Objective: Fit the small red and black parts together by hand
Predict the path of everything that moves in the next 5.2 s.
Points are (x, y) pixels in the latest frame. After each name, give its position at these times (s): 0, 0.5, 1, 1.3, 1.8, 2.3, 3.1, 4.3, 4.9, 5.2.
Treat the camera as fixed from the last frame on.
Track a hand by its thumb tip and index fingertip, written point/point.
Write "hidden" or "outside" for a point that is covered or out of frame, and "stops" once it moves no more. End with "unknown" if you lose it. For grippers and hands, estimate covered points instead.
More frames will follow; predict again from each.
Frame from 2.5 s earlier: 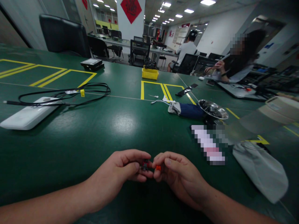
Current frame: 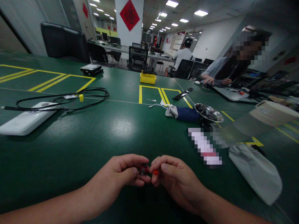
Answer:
left hand: (143, 170)/(151, 162) (142, 170)/(151, 162) (143, 170)/(150, 163) (143, 171)/(151, 162) (144, 173)/(150, 165) (145, 172)/(150, 167) (145, 174)/(151, 166) (146, 175)/(152, 168) (146, 177)/(153, 170) (146, 175)/(152, 167)
right hand: (163, 166)/(157, 169) (162, 168)/(157, 170) (159, 174)/(156, 170) (159, 175)/(156, 170) (158, 176)/(157, 171) stops

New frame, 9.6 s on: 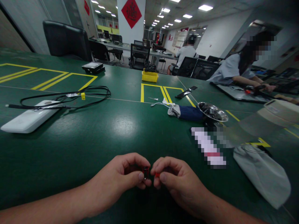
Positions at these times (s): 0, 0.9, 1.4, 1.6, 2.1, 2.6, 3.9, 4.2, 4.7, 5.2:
left hand: (146, 178)/(151, 170) (147, 177)/(152, 169) (147, 178)/(154, 168) (147, 178)/(154, 169) (147, 177)/(153, 168) (147, 172)/(153, 167) (146, 176)/(153, 169) stops

